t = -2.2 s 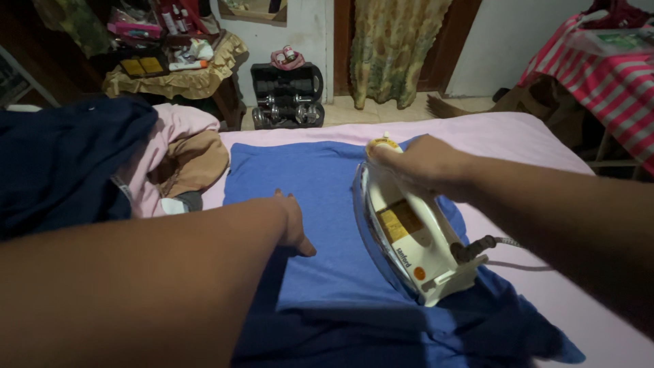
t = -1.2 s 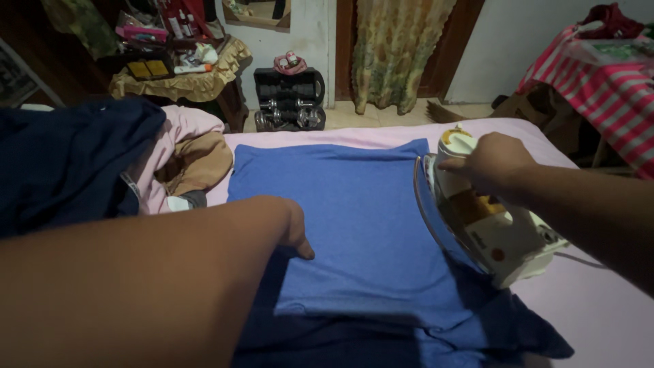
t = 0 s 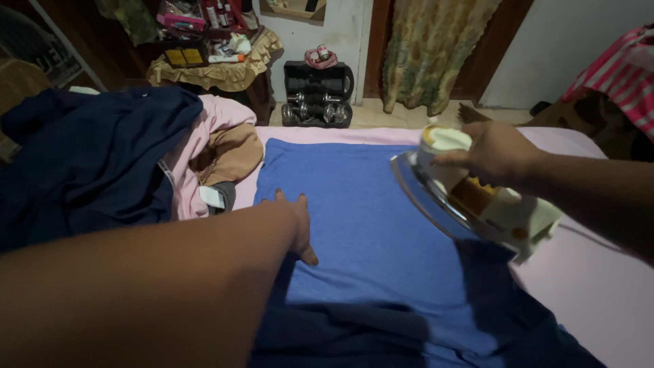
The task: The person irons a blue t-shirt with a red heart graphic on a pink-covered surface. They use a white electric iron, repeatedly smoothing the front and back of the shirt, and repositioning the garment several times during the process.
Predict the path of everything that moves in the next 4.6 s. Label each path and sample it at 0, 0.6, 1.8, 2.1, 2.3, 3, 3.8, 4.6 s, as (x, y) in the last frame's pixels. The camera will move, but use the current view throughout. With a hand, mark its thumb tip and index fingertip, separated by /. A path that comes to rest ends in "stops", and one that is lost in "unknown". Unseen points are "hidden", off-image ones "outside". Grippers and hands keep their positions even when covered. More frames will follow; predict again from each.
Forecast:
white electric iron: (474, 198) (450, 183) (494, 257) (509, 250) (513, 239) (505, 205) (466, 208) (481, 215)
left hand: (318, 264)/(297, 193) (318, 264)/(292, 187) (341, 278)/(305, 213) (333, 290)/(329, 250) (341, 294)/(305, 211) (334, 287)/(305, 251) (331, 287)/(307, 258) (331, 286)/(307, 256)
right hand: (432, 163)/(458, 157) (408, 151)/(442, 145) (447, 197)/(487, 199) (469, 193)/(511, 201) (472, 183)/(515, 195) (462, 159)/(496, 172) (423, 179)/(452, 168) (437, 205)/(443, 188)

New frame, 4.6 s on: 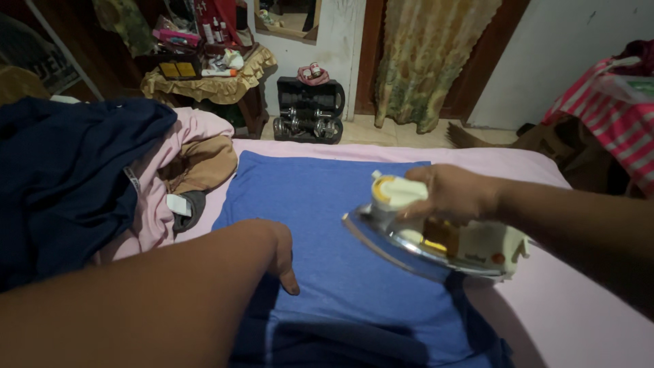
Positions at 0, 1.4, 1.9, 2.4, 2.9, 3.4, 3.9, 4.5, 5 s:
white electric iron: (437, 229) (411, 230) (412, 270) (319, 267) (373, 255) (428, 240) (351, 234) (425, 234) (510, 244)
blue t-shirt with red heart: (345, 271) (343, 272) (343, 276) (333, 285) (336, 281) (334, 276) (338, 274) (338, 276) (341, 280)
left hand: (293, 296)/(275, 266) (293, 292)/(274, 265) (266, 250)/(270, 236) (267, 202)/(277, 179) (272, 200)/(272, 181) (272, 210)/(271, 197) (251, 235)/(250, 231) (245, 243)/(246, 243) (256, 240)/(254, 240)
right hand: (395, 218)/(404, 202) (368, 226)/(381, 200) (368, 273)/(375, 232) (297, 244)/(318, 206) (352, 220)/(377, 187) (402, 206)/(426, 181) (355, 210)/(358, 182) (402, 192)/(436, 189) (477, 193)/(517, 204)

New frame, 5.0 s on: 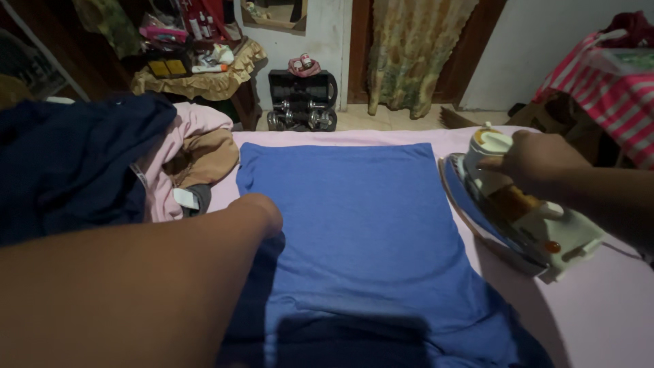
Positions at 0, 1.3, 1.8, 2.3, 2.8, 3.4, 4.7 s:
white electric iron: (519, 204) (547, 219) (547, 219) (537, 208) (552, 187) (427, 212) (421, 204)
blue t-shirt with red heart: (353, 261) (367, 272) (371, 277) (371, 274) (373, 274) (364, 276) (361, 281)
left hand: (267, 228)/(265, 228) (260, 272)/(250, 252) (295, 230)/(274, 186) (300, 229)/(275, 206) (300, 225)/(289, 227) (284, 242)/(275, 223) (254, 242)/(249, 234)
right hand: (481, 165)/(519, 173) (501, 285)/(515, 289) (488, 167)/(491, 137) (494, 166)/(521, 163) (530, 152)/(531, 142) (392, 204)/(411, 183) (385, 176)/(415, 164)

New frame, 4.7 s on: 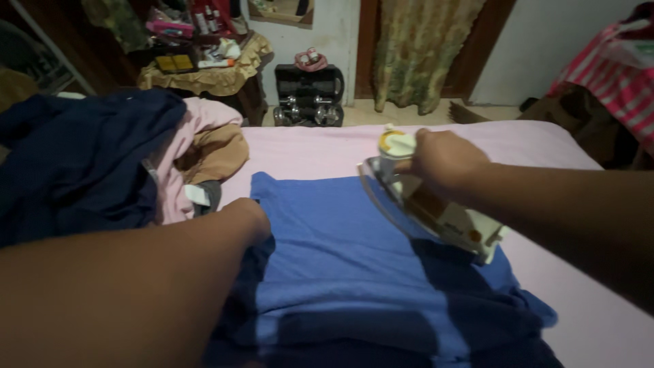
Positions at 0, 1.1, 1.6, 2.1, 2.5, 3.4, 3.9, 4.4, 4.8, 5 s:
white electric iron: (433, 200) (512, 217) (505, 207) (503, 200) (496, 198) (457, 203) (382, 205) (323, 205) (309, 199) (317, 201)
blue t-shirt with red heart: (366, 276) (389, 279) (382, 276) (379, 272) (379, 273) (380, 280) (374, 280) (383, 280) (386, 279) (381, 279)
left hand: (258, 236)/(253, 228) (346, 231)/(336, 190) (333, 224)/(326, 197) (325, 214)/(321, 200) (327, 217)/(325, 203) (316, 211)/(312, 198) (248, 232)/(243, 220) (232, 241)/(228, 238) (244, 220)/(239, 226) (251, 215)/(248, 224)
right hand: (393, 171)/(424, 159) (450, 176)/(489, 169) (448, 177)/(482, 169) (443, 170)/(479, 162) (439, 175)/(475, 164) (415, 197)/(435, 176) (348, 199)/(368, 172) (298, 194)/(325, 171) (282, 187)/(315, 165) (287, 190)/(318, 163)

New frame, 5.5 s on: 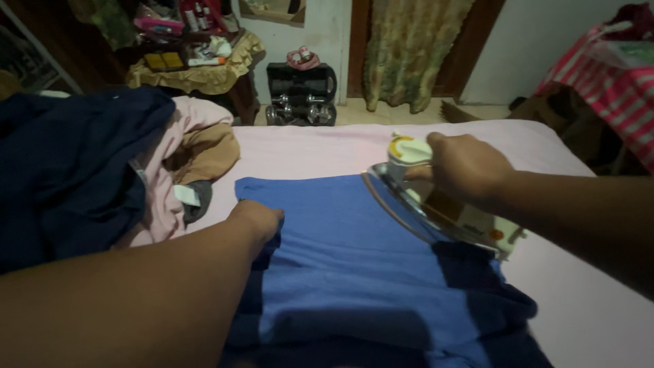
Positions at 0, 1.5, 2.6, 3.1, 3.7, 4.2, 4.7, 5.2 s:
white electric iron: (448, 202) (581, 207) stops
blue t-shirt with red heart: (373, 274) (388, 271) (380, 213) (387, 180) (382, 213) (385, 268) (378, 265) (380, 264)
left hand: (280, 214)/(271, 225) (341, 261)/(301, 248) (314, 182)/(305, 184) (330, 144)/(329, 158) (334, 226)/(341, 228) (329, 273)/(319, 276) (282, 240)/(280, 233) (290, 223)/(284, 229)
right hand: (404, 180)/(437, 164) (449, 254)/(474, 264) (439, 178)/(445, 174) (455, 194)/(440, 187) (451, 246)/(447, 222) outside (464, 255)/(476, 251) (455, 246)/(463, 250)

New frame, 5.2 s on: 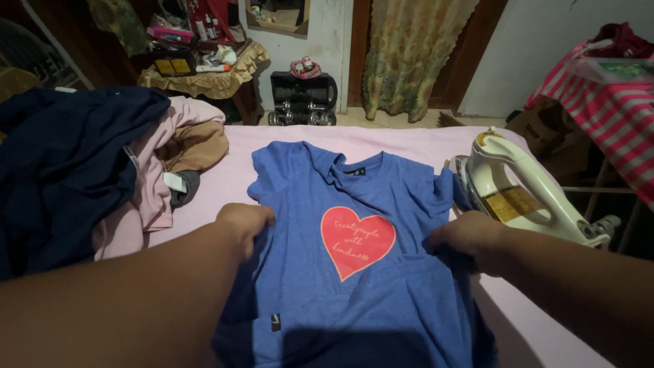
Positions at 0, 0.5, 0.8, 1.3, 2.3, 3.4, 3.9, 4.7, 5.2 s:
white electric iron: (517, 198) (517, 198) (517, 198) (517, 198) (517, 198) (424, 201) (419, 211) (398, 226) (363, 219)
blue t-shirt with red heart: (356, 260) (353, 268) (346, 273) (350, 271) (347, 273) (350, 275) (351, 277) (354, 275) (348, 280)
left hand: (272, 218)/(267, 223) (265, 233)/(255, 238) (254, 254)/(239, 242) (298, 232)/(301, 207) (289, 264)/(287, 224) (292, 254)/(293, 224) (295, 255)/(294, 229) (287, 217)/(292, 208) (255, 207)/(251, 189)
right hand: (426, 244)/(434, 248) (428, 241)/(444, 235) (443, 272)/(443, 277) (433, 238)/(453, 256) (486, 160)/(518, 134) (385, 162)/(414, 165) (377, 180)/(410, 178) (360, 221)/(378, 205) (324, 210)/(351, 196)

